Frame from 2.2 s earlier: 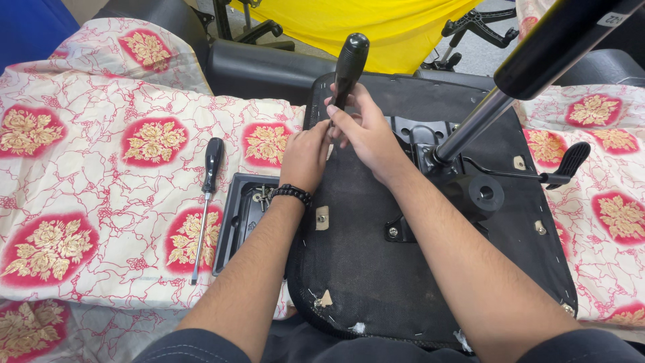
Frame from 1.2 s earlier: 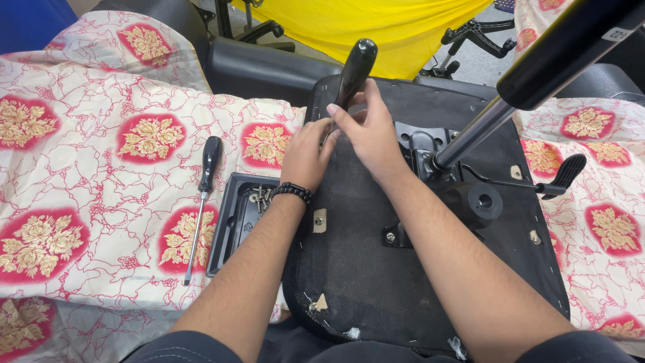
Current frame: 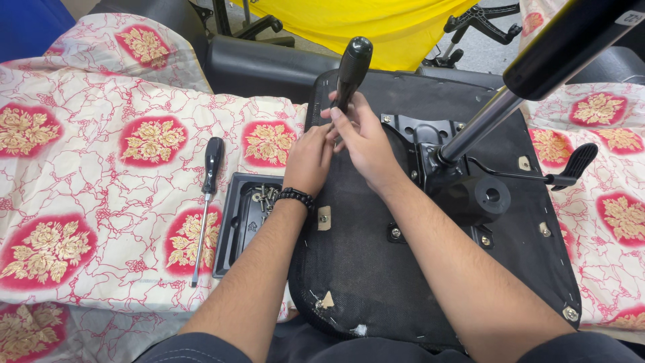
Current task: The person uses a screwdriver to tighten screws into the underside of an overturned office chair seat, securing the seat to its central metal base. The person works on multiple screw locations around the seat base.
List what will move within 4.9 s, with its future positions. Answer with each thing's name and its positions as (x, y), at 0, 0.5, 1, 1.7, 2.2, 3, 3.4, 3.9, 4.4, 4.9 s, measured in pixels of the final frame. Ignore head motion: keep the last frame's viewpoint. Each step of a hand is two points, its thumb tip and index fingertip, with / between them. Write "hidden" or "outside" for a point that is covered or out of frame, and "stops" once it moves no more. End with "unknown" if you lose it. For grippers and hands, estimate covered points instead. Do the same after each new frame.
large black-handled Phillips screwdriver: (345, 93) (345, 89) (342, 91) (325, 88) (340, 97) (342, 105) (347, 109) (338, 100) (325, 104) (343, 98)
right hand: (333, 111)/(333, 92) (332, 111)/(334, 92) (333, 116)/(339, 96) (327, 114)/(326, 90) (327, 114)/(329, 89) (331, 121)/(328, 96) (326, 120)/(339, 107) (325, 113)/(337, 97) (321, 122)/(322, 102) (341, 114)/(337, 96)

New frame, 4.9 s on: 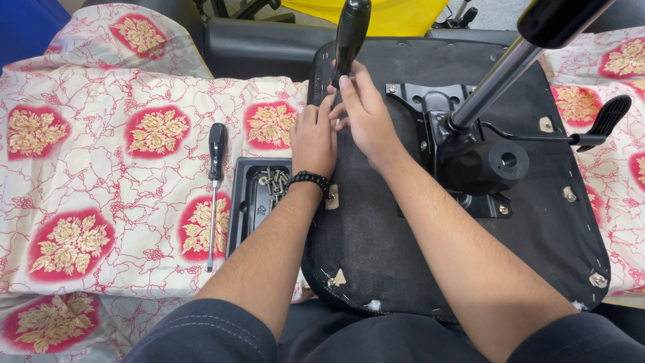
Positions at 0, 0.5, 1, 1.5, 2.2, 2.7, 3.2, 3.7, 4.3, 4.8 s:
large black-handled Phillips screwdriver: (344, 65) (337, 63) (327, 65) (335, 67) (347, 62) (338, 62) (343, 64) (339, 59) (334, 56) (342, 66)
left hand: (332, 124)/(329, 95) (332, 123)/(328, 101) (331, 125)/(327, 106) (333, 124)/(328, 109) (335, 119)/(332, 105) (320, 64)/(340, 64) (333, 49)/(333, 53) (341, 58)/(331, 41) (342, 61)/(330, 37) (355, 72)/(339, 43)
right hand: (342, 82)/(337, 63) (338, 80)/(336, 54) (334, 76)/(325, 52) (331, 79)/(328, 58) (341, 72)/(345, 60) (337, 81)/(337, 52) (328, 79)/(338, 59) (335, 81)/(334, 58) (334, 78)/(338, 66) (337, 108)/(333, 102)

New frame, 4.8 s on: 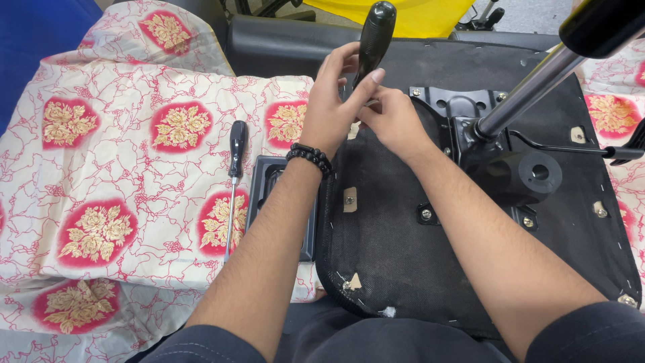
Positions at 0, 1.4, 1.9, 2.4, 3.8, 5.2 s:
large black-handled Phillips screwdriver: (366, 69) (366, 65) (363, 71) (359, 76) (374, 69) (398, 84)
left hand: (380, 75)/(365, 45) (368, 79)/(361, 59) (374, 85)/(357, 63) (377, 81)/(368, 67) (381, 84)/(373, 67) (263, 201)/(263, 193)
right hand: (358, 111)/(354, 104) (353, 116)/(352, 105) (355, 115)/(354, 105) (357, 113)/(358, 106) (361, 109)/(362, 92) (374, 91)/(382, 82)

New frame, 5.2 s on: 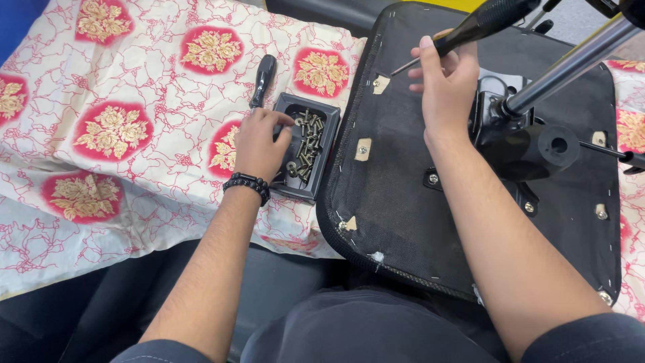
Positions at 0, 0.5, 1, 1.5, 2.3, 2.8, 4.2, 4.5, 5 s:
large black-handled Phillips screwdriver: (451, 40) (452, 92) (464, 90) (480, 113) (627, 163) outside outside outside outside
small metal screw: hidden hidden hidden (367, 104) (618, 153) outside hidden (635, 142) (635, 141)
left hand: (289, 133)/(291, 127) (310, 176)/(310, 155) (304, 147)/(303, 135) (364, 100)/(365, 92) (593, 153)/(595, 145) outside (623, 141)/(635, 127) (616, 146)/(634, 124) (622, 145)/(624, 124)
right hand: (427, 41)/(436, 37) (430, 97)/(434, 98) (441, 99)/(445, 101) (463, 120)/(459, 121) (615, 165)/(588, 170) outside outside outside outside

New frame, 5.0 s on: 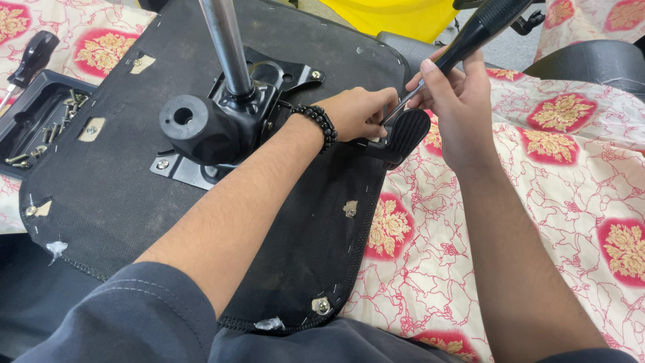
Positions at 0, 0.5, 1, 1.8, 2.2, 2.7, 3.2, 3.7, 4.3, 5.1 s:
large black-handled Phillips screwdriver: (448, 61) (429, 59) (432, 60) (457, 57) (451, 60) (439, 64) (415, 64) (405, 63) (415, 62) (413, 70)
left hand: (386, 133)/(388, 112) (384, 133)/(387, 121) (383, 131)/(386, 111) (379, 127)/(393, 103) (380, 126)/(394, 105) (377, 134)/(390, 109) (390, 120)/(389, 106) (398, 112)/(400, 105) (395, 108)/(394, 101) (394, 116)/(389, 107)
right hand: (428, 66)/(436, 52) (418, 82)/(403, 61) (418, 77)/(406, 59) (440, 64)/(430, 55) (430, 76)/(420, 67) (422, 77)/(414, 69) (387, 69)/(402, 63) (408, 78)/(401, 50) (404, 85)/(416, 56) (421, 78)/(406, 58)

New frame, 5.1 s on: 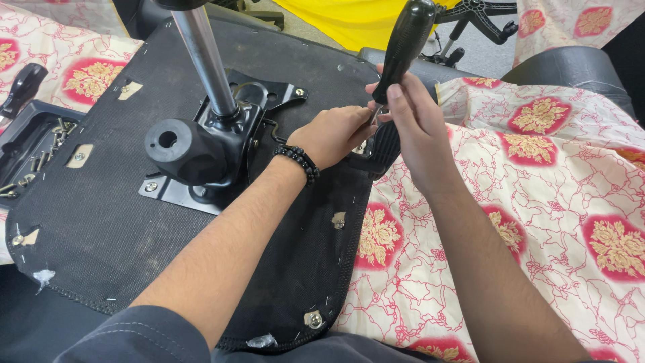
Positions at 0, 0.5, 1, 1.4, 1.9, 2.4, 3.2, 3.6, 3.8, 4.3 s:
right hand: (396, 90)/(381, 71) (378, 99)/(392, 80) (388, 96)/(400, 69) (386, 94)/(397, 72) (386, 95)/(389, 68) (379, 95)/(383, 68) (374, 91)/(380, 70) (374, 91)/(384, 58) (394, 90)/(387, 67) (394, 85)/(393, 55)

